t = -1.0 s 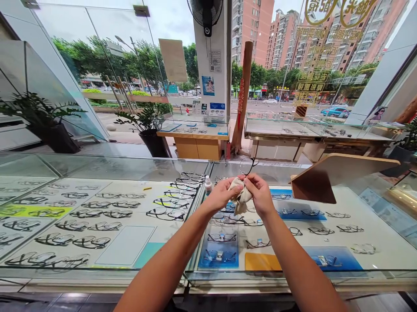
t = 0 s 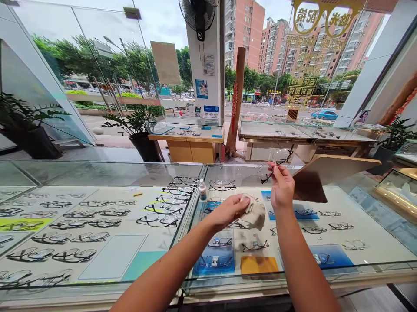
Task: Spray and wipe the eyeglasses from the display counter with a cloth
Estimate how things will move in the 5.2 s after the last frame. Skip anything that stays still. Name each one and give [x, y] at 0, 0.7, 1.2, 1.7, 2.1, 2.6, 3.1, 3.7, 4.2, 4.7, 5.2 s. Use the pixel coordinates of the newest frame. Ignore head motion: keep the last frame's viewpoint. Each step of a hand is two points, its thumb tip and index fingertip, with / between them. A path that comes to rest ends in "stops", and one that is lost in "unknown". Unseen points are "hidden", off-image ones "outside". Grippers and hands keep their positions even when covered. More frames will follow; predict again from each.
black-framed eyeglasses: [278, 165] [264, 163] [246, 177] [238, 181] [232, 173] stops
beige cleaning cloth: [253, 212] [268, 246] stops
left hand: [249, 195]/[251, 203] [275, 262]/[274, 246] [237, 188]/[226, 168] [239, 189]/[229, 171] [229, 178]/[213, 167] stops
right hand: [275, 168]/[274, 167] [265, 171]/[261, 169] [249, 180]/[245, 183] [247, 183]/[243, 187] [242, 182]/[251, 169] [241, 181]/[252, 169] stops

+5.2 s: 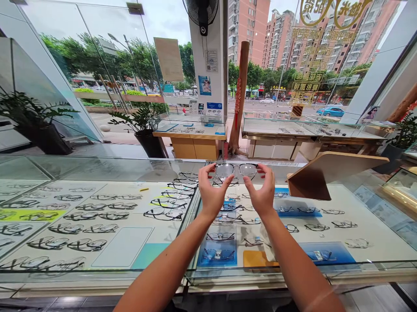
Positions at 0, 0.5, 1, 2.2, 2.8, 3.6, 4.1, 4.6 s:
black-framed eyeglasses: [236, 170] [235, 167] [235, 169] [237, 176] [241, 182] [239, 177] [238, 181] [233, 184]
left hand: [232, 175]/[216, 165] [230, 173]/[215, 162] [232, 176]/[218, 162] [240, 182]/[232, 163] [239, 185]/[234, 167] [240, 180]/[240, 181] [231, 182]/[232, 182] [228, 187]/[229, 187]
right hand: [245, 177]/[258, 165] [257, 173]/[257, 163] [260, 169]/[256, 166] [246, 177]/[244, 180] [245, 182]/[243, 185] [239, 183]/[234, 177] [263, 173]/[271, 185] [259, 174]/[267, 185]

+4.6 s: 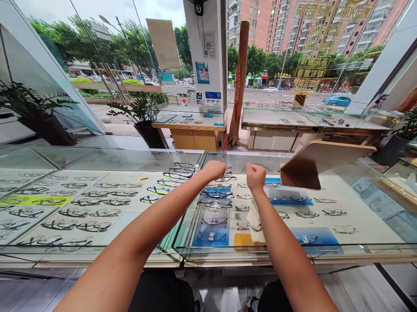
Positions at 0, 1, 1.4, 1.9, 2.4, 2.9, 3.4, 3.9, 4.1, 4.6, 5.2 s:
black-framed eyeglasses: [225, 174] [224, 172] [229, 160] [223, 167] [221, 167] [222, 168] [222, 170] [216, 170] [219, 167] [225, 168] [237, 165]
left hand: [220, 177]/[221, 176] [219, 172]/[219, 172] [229, 161]/[227, 163] [224, 169]/[223, 170] [220, 168]/[219, 170] [221, 169]/[221, 170] [218, 166]/[218, 168] [209, 160]/[210, 162] [218, 166]/[217, 168] [222, 171]/[226, 169] [202, 173]/[200, 161]
right hand: [248, 164]/[255, 175] [247, 165]/[255, 175] [245, 163]/[251, 174] [226, 171]/[228, 174] [243, 163]/[242, 162] [233, 170]/[230, 165] [230, 173]/[228, 168] [227, 177]/[231, 180] [223, 174]/[224, 166] [225, 172]/[223, 169] [235, 167]/[232, 169]

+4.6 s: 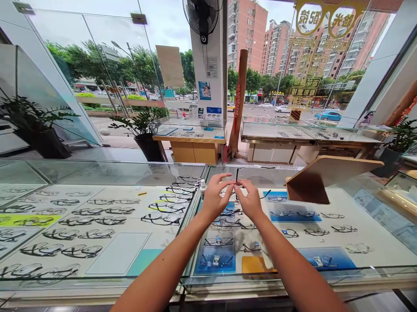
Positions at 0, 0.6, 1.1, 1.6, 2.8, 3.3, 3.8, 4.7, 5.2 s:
black-framed eyeglasses: [236, 182] [247, 179] [249, 178] [246, 179] [240, 184] [245, 182] [246, 182] [257, 175] [273, 175]
beige cleaning cloth: [266, 251] [266, 251] [266, 251] [266, 251] [266, 251] [266, 251] [266, 251] [266, 251] [278, 247]
small white spray bottle: [203, 187] [206, 181] [207, 174] [218, 176] [229, 189] [217, 182] [204, 179] [207, 184] [210, 187]
left hand: [233, 185]/[237, 183] [209, 187]/[207, 175] [212, 174]/[213, 177] [221, 175]/[219, 166] [230, 183]/[224, 196] [223, 178]/[221, 187] [209, 185]/[208, 178] [221, 182]/[214, 172] [274, 241]/[269, 238]
right hand: [236, 187]/[233, 184] [245, 181]/[241, 183] [248, 180]/[243, 182] [245, 180]/[241, 183] [237, 186]/[236, 192] [244, 181]/[241, 185] [248, 178]/[246, 182] [260, 172]/[259, 175] [274, 169]/[273, 173]

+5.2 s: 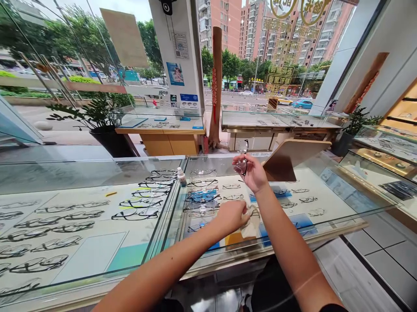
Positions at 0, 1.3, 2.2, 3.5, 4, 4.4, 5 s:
black-framed eyeglasses: [243, 160] [238, 182] [223, 157] [213, 130] stops
beige cleaning cloth: [250, 221] [204, 201] [200, 173] [202, 150] [199, 148] stops
left hand: [248, 217]/[244, 216] [210, 179]/[202, 172] [205, 172]/[206, 153] [214, 142]/[211, 149] [214, 142]/[213, 144] [216, 143]/[214, 146] [213, 141]/[217, 143]
right hand: [244, 155]/[243, 158] [235, 178]/[233, 184] [224, 151]/[222, 156] [212, 131]/[208, 134] [210, 133]/[205, 134] [209, 133]/[205, 135] [211, 134]/[211, 136]

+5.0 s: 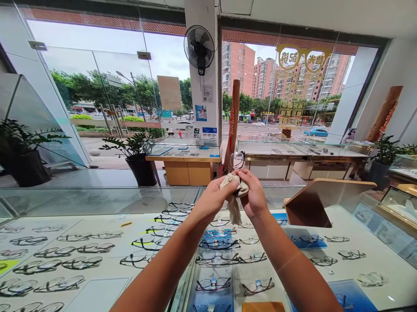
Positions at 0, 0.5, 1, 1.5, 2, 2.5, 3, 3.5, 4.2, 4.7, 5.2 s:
black-framed eyeglasses: [238, 170] [240, 173] [239, 176] [240, 174] [230, 179] [228, 182] [230, 181] [231, 181] [231, 181] [234, 180] [236, 181]
beige cleaning cloth: [233, 192] [235, 192] [235, 193] [230, 191] [223, 176] [222, 175] [225, 173] [224, 174] [222, 175] [227, 175] [228, 176]
left hand: [243, 181]/[244, 181] [239, 184]/[243, 183] [238, 185]/[241, 186] [228, 171]/[233, 183] [225, 170]/[232, 174] [228, 171]/[229, 171] [230, 176]/[229, 168] [226, 172]/[227, 169] [232, 176]/[227, 171] [232, 178]/[230, 168] [230, 175]/[232, 169]
right hand: [239, 172]/[239, 173] [240, 173]/[241, 175] [238, 173]/[239, 175] [239, 172]/[239, 174] [230, 179]/[229, 182] [224, 185]/[225, 188] [227, 179]/[226, 183] [228, 179]/[224, 187] [230, 179]/[229, 191] [233, 178]/[230, 187] [236, 179]/[232, 187]

